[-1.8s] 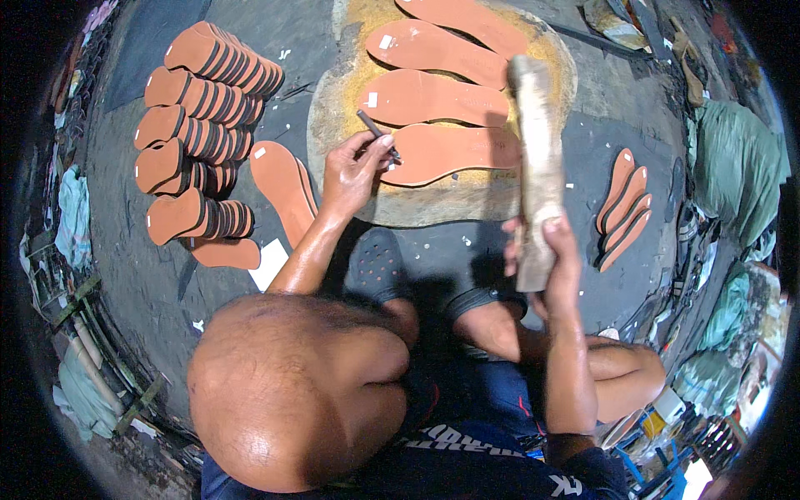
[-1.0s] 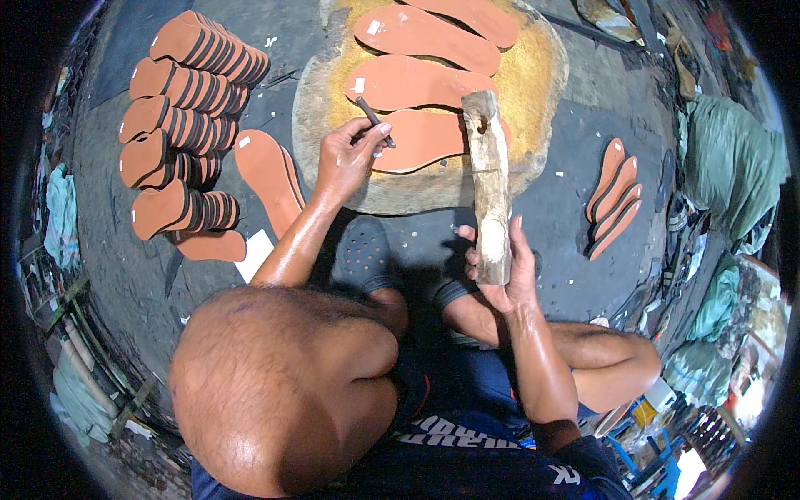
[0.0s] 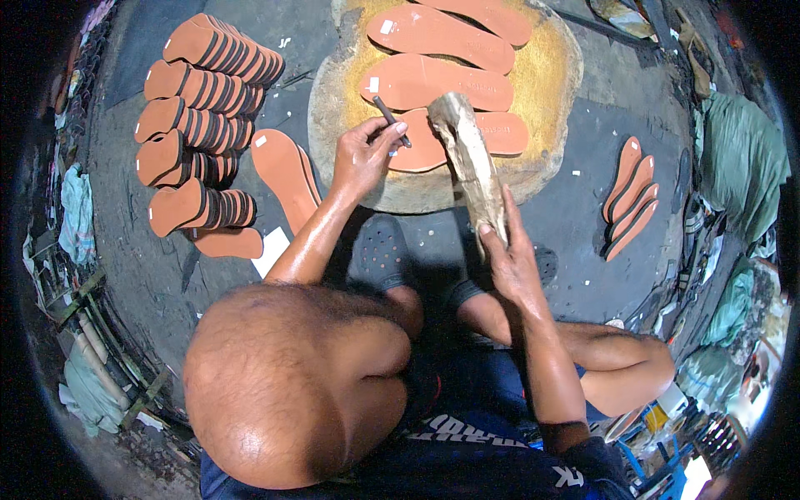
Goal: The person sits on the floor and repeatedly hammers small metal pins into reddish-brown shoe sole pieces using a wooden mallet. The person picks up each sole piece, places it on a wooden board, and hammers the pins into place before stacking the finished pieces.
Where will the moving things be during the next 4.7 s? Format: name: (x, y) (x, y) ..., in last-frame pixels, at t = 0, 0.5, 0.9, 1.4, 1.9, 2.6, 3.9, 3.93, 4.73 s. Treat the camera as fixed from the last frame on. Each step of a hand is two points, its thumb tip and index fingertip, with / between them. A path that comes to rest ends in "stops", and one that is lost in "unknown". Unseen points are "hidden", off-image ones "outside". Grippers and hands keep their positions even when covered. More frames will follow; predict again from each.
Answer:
wooden mallet stick: (472, 172) (457, 187) (491, 168) (481, 186) (499, 181) (503, 173) (450, 153) (468, 127) (469, 140)
thin metal punch: (391, 121) (390, 123) (388, 124) (389, 123) (390, 123) (391, 122) (422, 153) (427, 141) (332, 75)
left hand: (405, 129)/(402, 134) (405, 129)/(402, 134) (402, 127)/(401, 134) (403, 129)/(401, 136) (404, 128)/(403, 134) (403, 128)/(402, 133) (416, 157)/(411, 145) (418, 153)/(413, 143) (340, 72)/(348, 80)
right hand: (487, 228)/(509, 184) (469, 235)/(469, 215) (491, 214)/(493, 195) (481, 216)/(478, 203) (492, 225)/(499, 205) (485, 223)/(515, 187) (466, 211)/(492, 155) (475, 205)/(505, 151) (483, 201)/(503, 153)

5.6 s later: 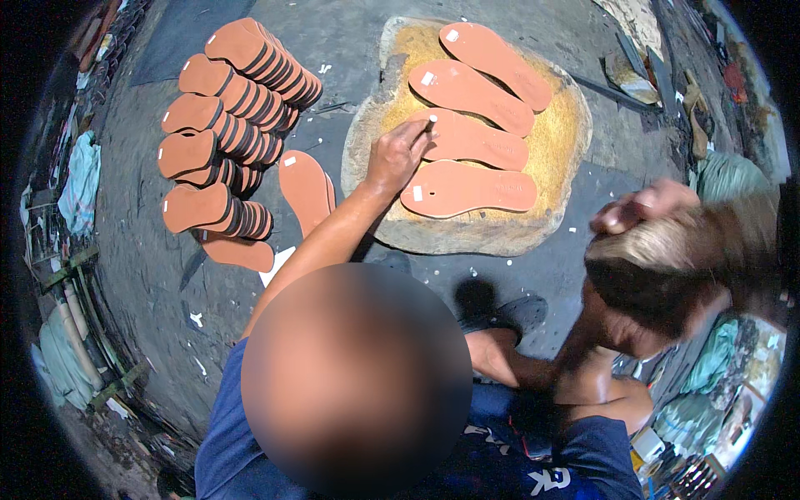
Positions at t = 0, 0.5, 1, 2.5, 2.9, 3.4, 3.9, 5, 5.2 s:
wooden mallet stick: (700, 256) (485, 179) (546, 130) (580, 97) (495, 52) (534, 130) (623, 115) (554, 84) (570, 121)
thin metal punch: (430, 125) (405, 117) (427, 69) (456, 32) (437, 19) (411, 5) (515, 53) (523, 62) (525, 63)
left hand: (434, 135)/(426, 126) (406, 116)/(405, 116) (436, 71)/(432, 75) (463, 36)/(461, 40) (470, 51)/(468, 40) outside/(433, 10) (523, 58)/(518, 60) (528, 79)/(527, 72) (525, 70)/(521, 65)
right hand: (629, 242)/(634, 153) (488, 235)/(514, 194) (536, 188)/(569, 151) (574, 147)/(601, 117) (505, 106)/(531, 70) (535, 181)/(558, 151) (604, 156)/(633, 138) (558, 127)/(579, 106) (551, 161)/(578, 142)

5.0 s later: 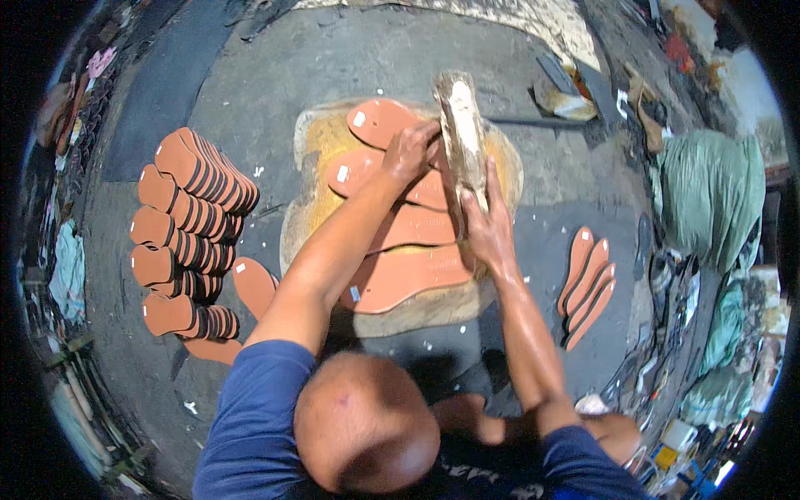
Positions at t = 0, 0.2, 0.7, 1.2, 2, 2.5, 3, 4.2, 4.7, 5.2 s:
wooden mallet stick: (462, 144) (491, 176) (497, 181) (512, 133) (462, 188) (501, 184) (497, 164) (488, 202) (646, 235) (456, 224)
thin metal punch: (437, 123) (439, 124) (414, 139) (423, 148) (375, 117) (403, 155) (415, 152) (402, 176) (419, 184) (382, 155)
left hand: (445, 140)/(443, 133) (440, 132)/(436, 126) (421, 144)/(415, 147) (429, 155)/(425, 146) (390, 118)/(396, 121) (410, 156)/(411, 159) (420, 159)/(415, 162) (408, 180)/(407, 183) (421, 194)/(417, 186) (387, 151)/(390, 159)
right hand: (473, 191)/(496, 158) (476, 226)/(505, 194) (491, 231)/(521, 200) (513, 221)/(552, 174) (470, 237)/(496, 199) (497, 237)/(526, 203) (493, 236)/(526, 187) (487, 253)/(511, 222) (575, 288)/(575, 227) (466, 274)/(488, 233)

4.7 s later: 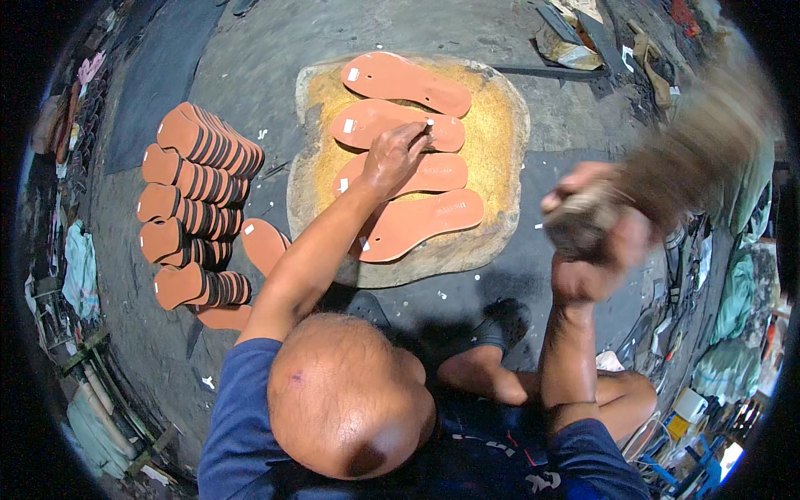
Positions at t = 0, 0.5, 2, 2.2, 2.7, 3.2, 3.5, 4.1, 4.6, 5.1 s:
wooden mallet stick: (662, 162) (467, 169) (462, 181) (469, 175) (667, 191) (464, 207) (504, 185) (704, 234) (470, 221) (517, 195)
thin metal punch: (428, 130) (388, 103) (376, 122) (406, 165) (423, 174) (391, 148) (420, 179) (431, 184) (424, 182) (432, 200)
left hand: (430, 139)/(425, 132) (393, 99)/(397, 107) (384, 123)/(391, 127) (415, 164)/(416, 167) (428, 184)/(420, 179) (389, 143)/(394, 150) (431, 184)/(431, 189) (442, 197)/(429, 192) (429, 178)/(427, 182) (443, 210)/(434, 213)
right hand: (595, 214)/(589, 157) (480, 218)/(500, 177) (473, 231)/(496, 191) (485, 226)/(510, 187) (588, 252)/(601, 188) (476, 258)/(495, 218) (508, 236)/(533, 200) (636, 278)/(668, 197) (482, 269)/(503, 229) (520, 252)/(545, 210)

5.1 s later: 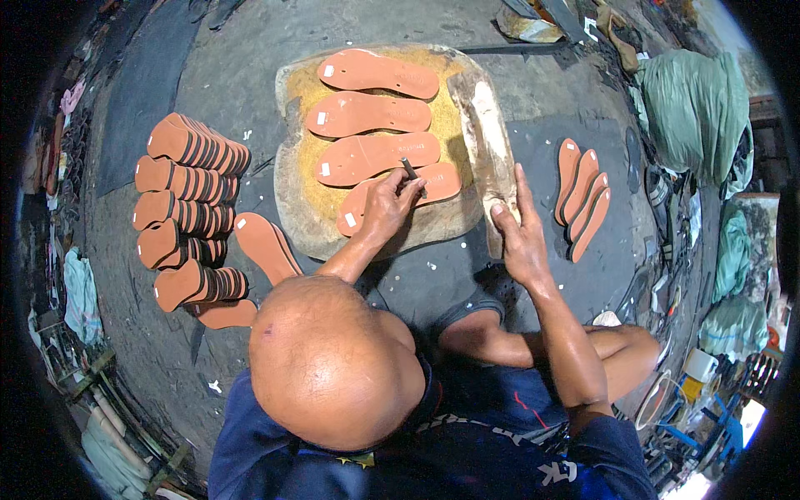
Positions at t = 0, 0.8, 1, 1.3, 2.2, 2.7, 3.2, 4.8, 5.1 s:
wooden mallet stick: (486, 152) (465, 189) (455, 199) (483, 129) (455, 122) stops
thin metal punch: (411, 174) (436, 192) (406, 173) (322, 184) (261, 232) (266, 231) (261, 244) (399, 197) (408, 188)
reddish-brown sole: (422, 187) (422, 187) (422, 187) (422, 187) (352, 161) (366, 73) (388, 14) (553, 178) (553, 178)
reddish-brown sole: (376, 156) (376, 156) (376, 156) (376, 156) (338, 176) (363, 91) (377, 26) hidden hidden
reddish-brown sole: (369, 114) (369, 114) (369, 114) (369, 114) (369, 114) (370, 99) (370, 36) hidden hidden
reddish-brown sole: (379, 72) (379, 72) (379, 72) (379, 72) (379, 72) (373, 101) (365, 40) hidden hidden
reddish-brown sole: (266, 251) (266, 251) (266, 251) (266, 251) (266, 251) (266, 251) (266, 251) (337, 133) (350, 128)
reddish-brown sole: (286, 247) (286, 247) (286, 247) (286, 247) (286, 247) (286, 247) (286, 247) (350, 181) (358, 172)
left hand: (423, 182)/(415, 187) (430, 203)/(428, 191) (406, 171)/(409, 175) (331, 180)/(336, 187) (264, 240)/(272, 251) (267, 238)/(270, 246) (264, 247)/(268, 259) (400, 204)/(409, 211) (409, 188)/(418, 196)
right hand: (498, 207)/(518, 167) (473, 246)/(498, 206) (470, 250)/(490, 211) (485, 183)/(506, 153) (373, 196)/(359, 142) (399, 108)/(373, 61) (394, 79)/(434, 16) (394, 150)/(374, 121) (406, 150)/(386, 119)

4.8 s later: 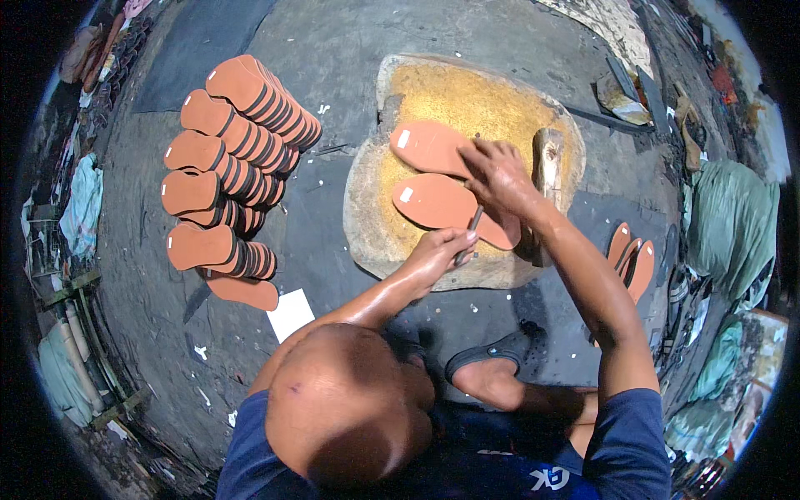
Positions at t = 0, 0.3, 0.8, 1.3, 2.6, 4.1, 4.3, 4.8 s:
wooden mallet stick: (546, 181) (546, 181) (571, 194) (548, 227) (667, 351) (467, 167) (512, 219) (578, 203)
thin metal punch: (471, 230) (482, 224) (424, 176) (435, 189) (445, 195) hidden (424, 132) (490, 133)
reddish-brown sole: (452, 152) (463, 152) (481, 163) stops
reddish-brown sole: (450, 207) (460, 205) (475, 211) stops
left hand: (471, 238)/(474, 246) (484, 225)/(487, 235) (434, 183)/(431, 187) (438, 204)/(434, 190) (441, 208)/(440, 198) (439, 154)/(439, 143) (435, 140)/(431, 140) (498, 144)/(489, 147)
right hand: (478, 180)/(471, 145) (488, 184)/(481, 147) (568, 211)/(562, 212) (537, 288)/(540, 251) (521, 293)/(548, 245) (479, 228)/(505, 189) (509, 269)/(540, 231) (554, 254)/(589, 224)

